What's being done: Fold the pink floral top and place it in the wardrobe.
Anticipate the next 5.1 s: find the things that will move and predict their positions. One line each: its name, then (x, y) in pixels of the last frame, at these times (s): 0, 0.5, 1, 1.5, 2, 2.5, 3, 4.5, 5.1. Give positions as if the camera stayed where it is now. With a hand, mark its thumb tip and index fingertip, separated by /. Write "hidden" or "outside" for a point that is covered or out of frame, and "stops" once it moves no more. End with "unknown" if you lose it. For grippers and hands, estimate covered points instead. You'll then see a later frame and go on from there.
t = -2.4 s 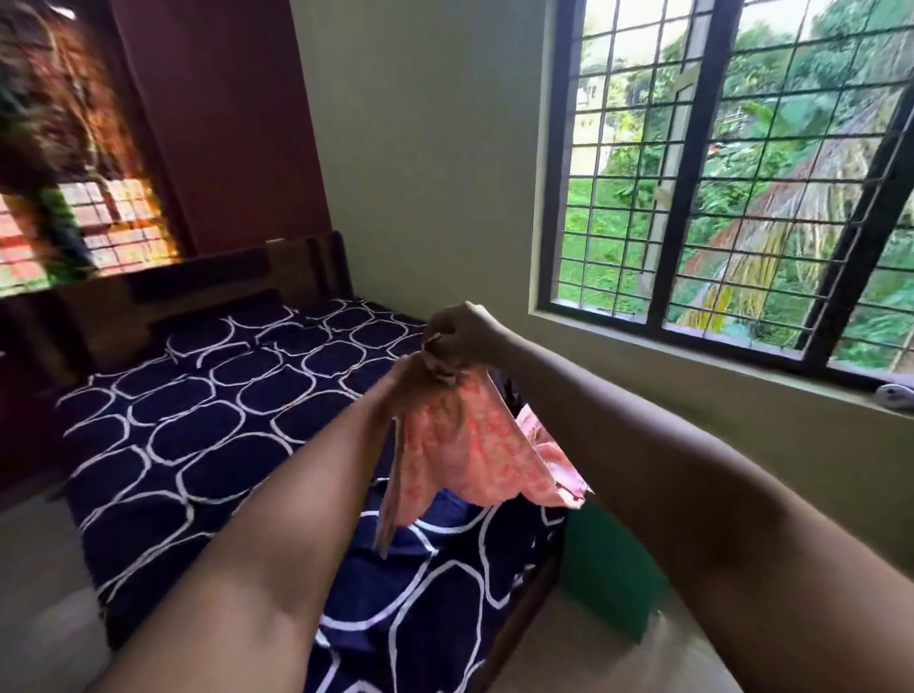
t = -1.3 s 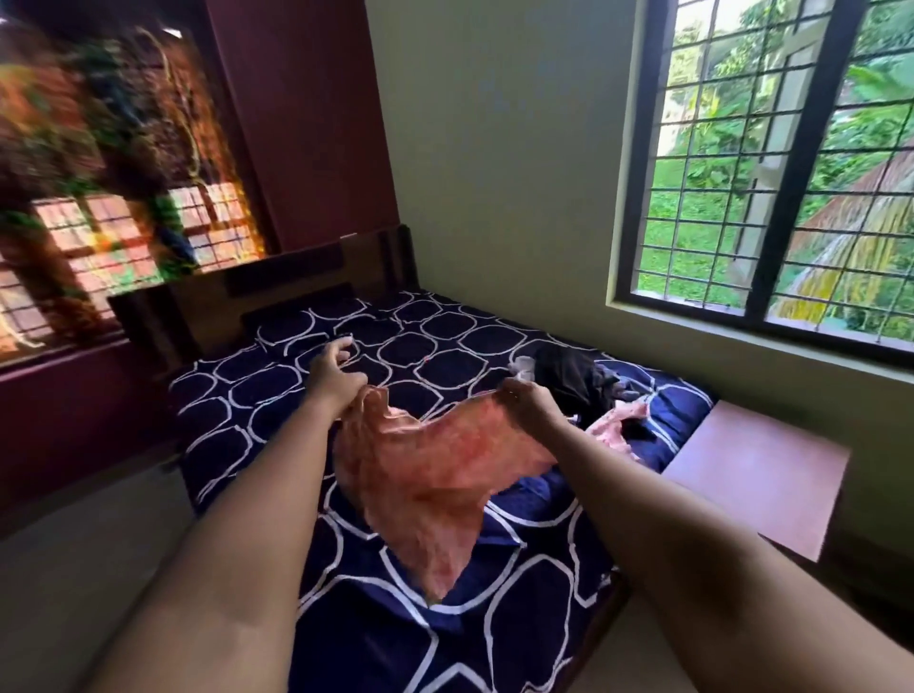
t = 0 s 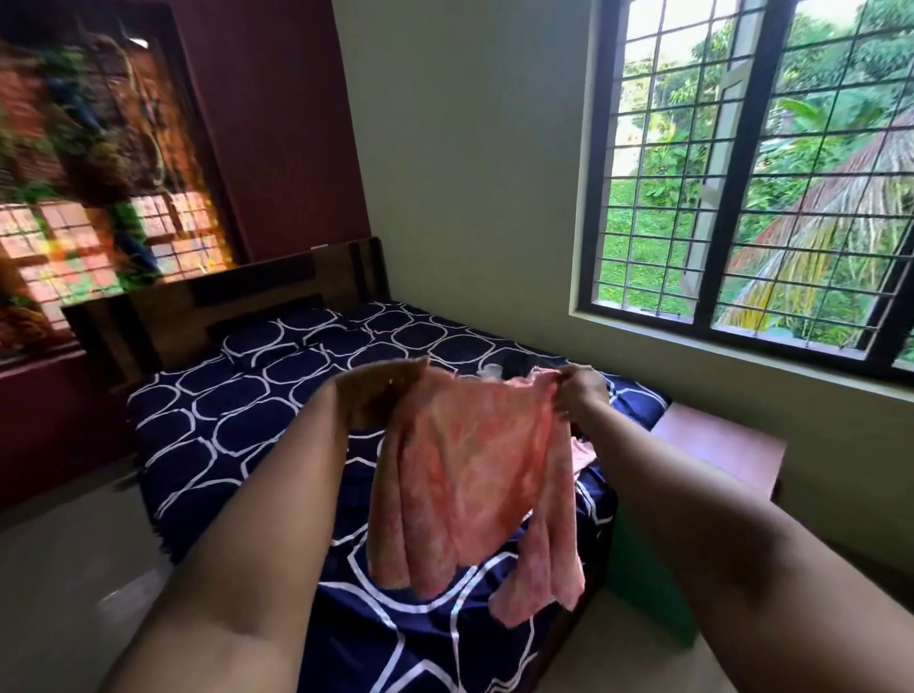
pink floral top: (478, 472) (545, 457) (554, 498) (573, 459) (559, 438) (552, 500) (568, 449) (514, 469) (448, 501)
left hand: (448, 371)/(457, 393) (466, 352)/(475, 346) (523, 347)/(519, 352) (535, 365)/(526, 370) (558, 298)/(569, 307) (526, 386)/(528, 384) (490, 479)/(501, 496) (373, 363)/(376, 364) (282, 410)/(276, 395)
right hand: (564, 379)/(548, 376) (515, 348)/(502, 346) (558, 334)/(547, 328) (601, 304)/(593, 298) (586, 327)/(593, 337) (563, 334)/(563, 332) (579, 269)/(571, 290) (663, 382)/(649, 376) (568, 322)/(551, 319)

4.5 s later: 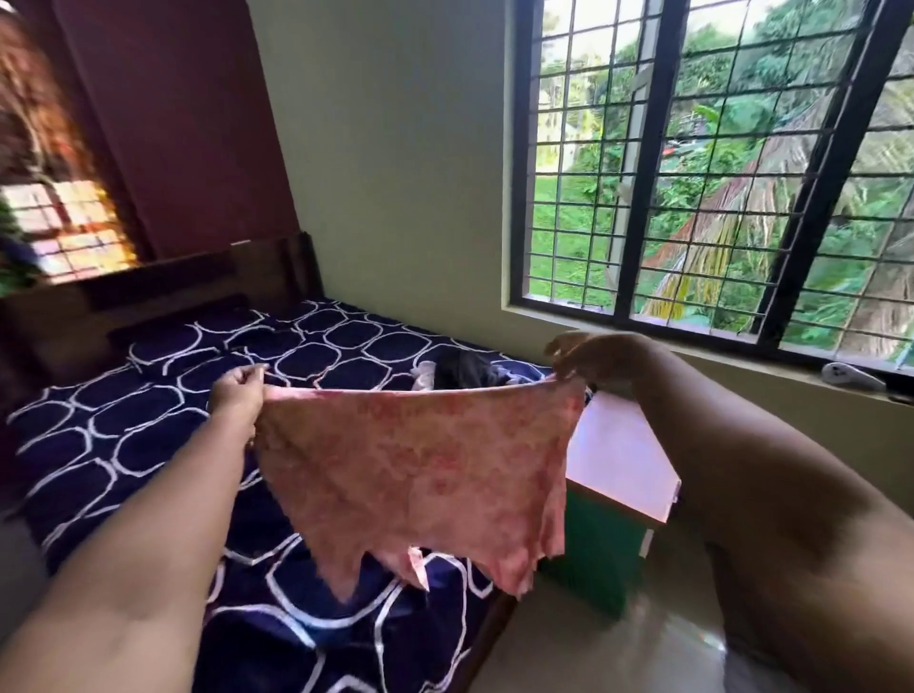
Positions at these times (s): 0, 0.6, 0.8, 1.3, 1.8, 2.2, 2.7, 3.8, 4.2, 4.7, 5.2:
pink floral top: (421, 472) (353, 511) (337, 493) (291, 424) (274, 392) (246, 311) (296, 426) (350, 507) (343, 515) (343, 520) (355, 526)
left hand: (262, 370)/(267, 371) (144, 430)/(139, 414) (102, 445)/(93, 433) (75, 314)/(65, 310) (89, 333)/(83, 338) (80, 240)/(69, 236) (246, 540)/(244, 535) (349, 639)/(318, 622) (383, 665)/(337, 609) (334, 625)/(324, 614) (370, 658)/(358, 659)
right hand: (557, 376)/(545, 370) (469, 318)/(452, 316) (437, 304)/(425, 292) (378, 263)/(372, 260) (345, 271)/(336, 269) (309, 209)/(322, 207) (391, 397)/(388, 387) (460, 487)/(442, 469) (458, 535)/(426, 512) (457, 507)/(429, 503) (475, 510)/(447, 505)

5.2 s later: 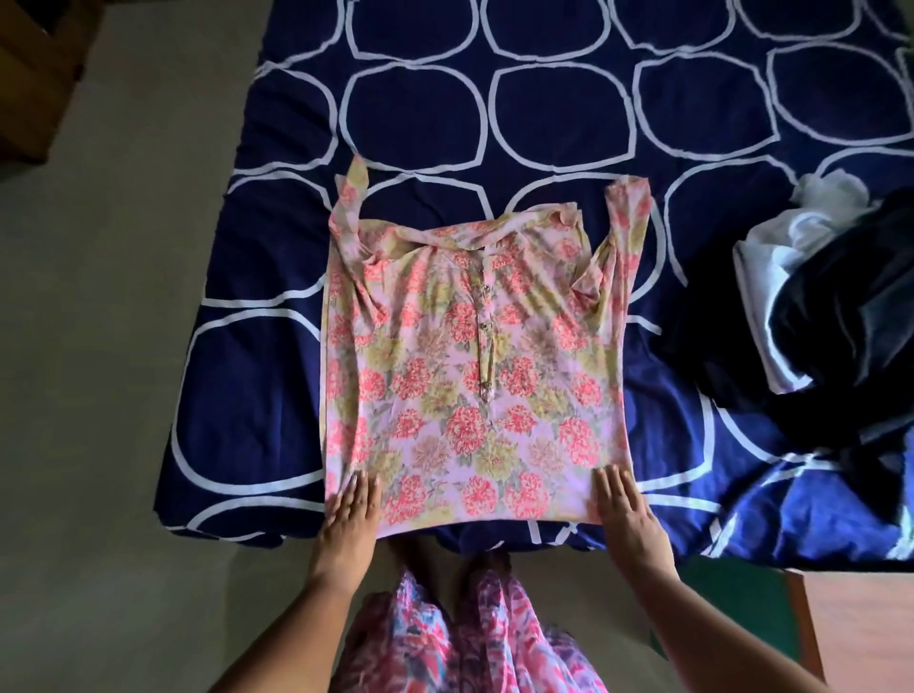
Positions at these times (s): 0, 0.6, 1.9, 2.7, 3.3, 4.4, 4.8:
pink floral top: (478, 374) (475, 373) (473, 349) (479, 374) (472, 350) (481, 365) (483, 361)
left hand: (361, 534)/(367, 503) (468, 359)/(457, 330) (412, 239)/(407, 209) (405, 248)/(399, 246) (433, 364)/(421, 339) (382, 515)/(360, 545) (331, 439)/(331, 435)
right hand: (628, 527)/(605, 471) (486, 339)/(489, 311) (509, 272)/(518, 242) (536, 247)/(537, 245) (535, 355)/(551, 328) (612, 480)/(647, 462) (406, 400)/(408, 358)

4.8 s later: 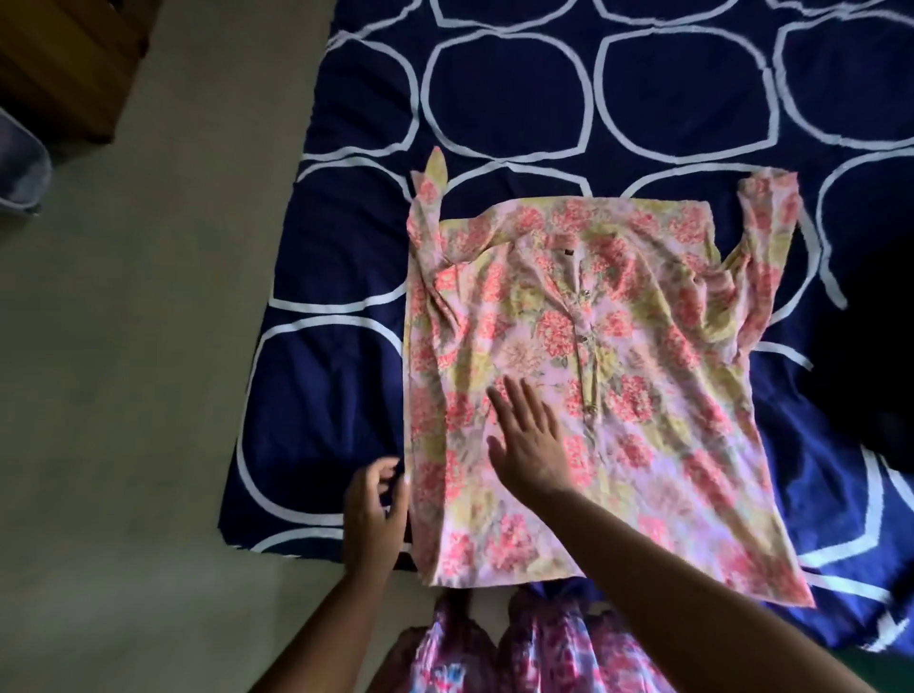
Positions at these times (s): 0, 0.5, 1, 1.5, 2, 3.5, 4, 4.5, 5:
pink floral top: (586, 393) (577, 379) (569, 379) (568, 382) (564, 379) (575, 384) (577, 380) (577, 383) (574, 373)
left hand: (406, 472)/(402, 464) (426, 315)/(433, 323) (415, 268)/(433, 276) (352, 226)/(335, 219) (478, 376)/(488, 342) (465, 313)/(467, 324) (456, 360)/(430, 364) (441, 362)/(398, 334) (577, 458)/(566, 412)
right hand: (490, 431)/(494, 382) (428, 407)/(440, 358) (426, 398)/(439, 354) (428, 395)/(440, 355) (604, 360)/(566, 354) (600, 387)/(605, 391) (590, 438)/(589, 452) (570, 473)/(584, 473) (653, 474)/(652, 458)

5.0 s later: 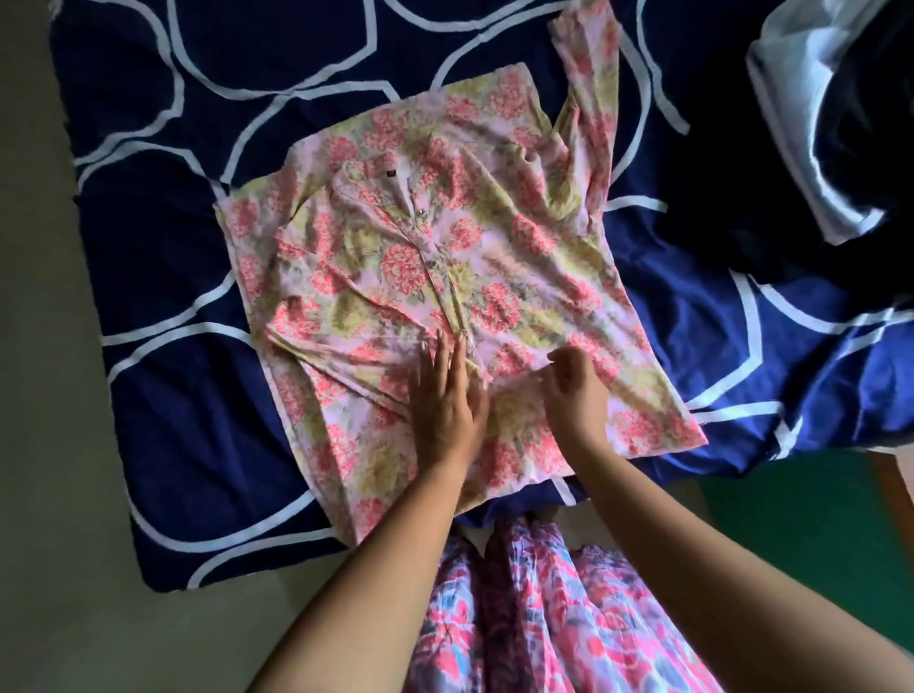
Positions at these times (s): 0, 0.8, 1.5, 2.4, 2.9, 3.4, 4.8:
pink floral top: (450, 300) (458, 282) (479, 290) (444, 280) (455, 293) (457, 297) (458, 310)
left hand: (475, 385)/(453, 343) (530, 259)/(544, 232) (538, 207)/(538, 188) (479, 252)/(507, 271) (475, 326)/(443, 308) (450, 309)/(452, 315) (264, 342)/(225, 326)
right hand: (550, 375)/(546, 359) (628, 251)/(622, 237) (607, 110)/(598, 126) (521, 234)/(523, 235) (540, 359)/(537, 336) (494, 328)/(496, 342) (396, 554)/(366, 499)

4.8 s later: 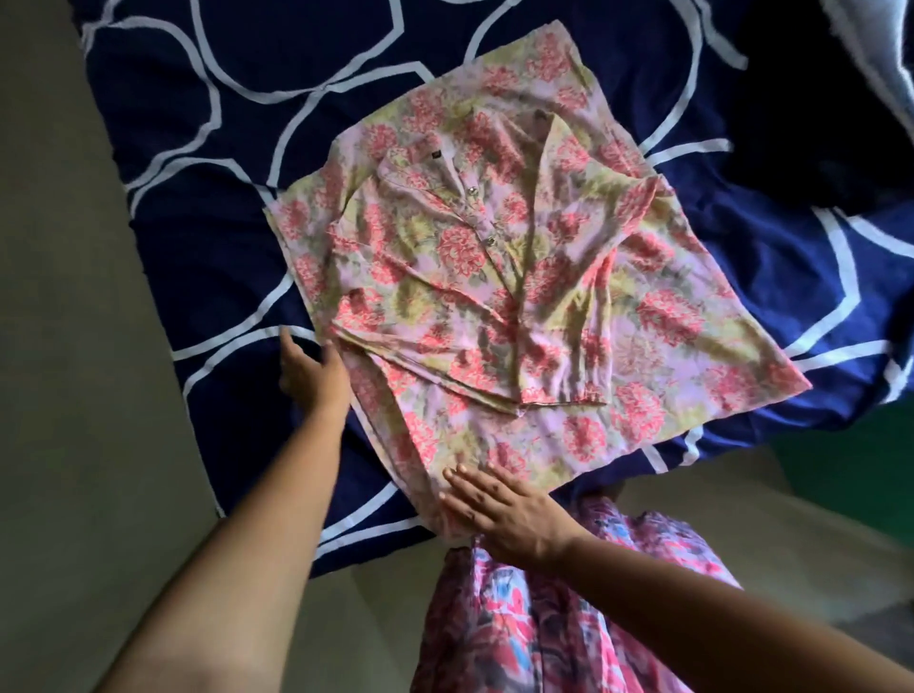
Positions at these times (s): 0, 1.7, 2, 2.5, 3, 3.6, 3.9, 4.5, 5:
pink floral top: (514, 286) (554, 260) (587, 256) (623, 246) (621, 234) (592, 248) (596, 234) (582, 239) (585, 246)
left hand: (324, 341)/(283, 330) (369, 117)/(357, 88) (480, 72)/(463, 39) (587, 54)/(558, 18) (549, 176)/(521, 128) (549, 212)/(525, 171) (589, 386)/(596, 328) (613, 408)/(575, 411) (607, 436)/(579, 422)
right hand: (482, 539)/(445, 486) (628, 446)/(620, 412) (716, 404)/(703, 376) (773, 367)/(757, 343) (693, 352)/(707, 296) (702, 344)/(725, 298) (730, 387)/(741, 342) (728, 353)/(753, 347) (708, 370)/(742, 389)

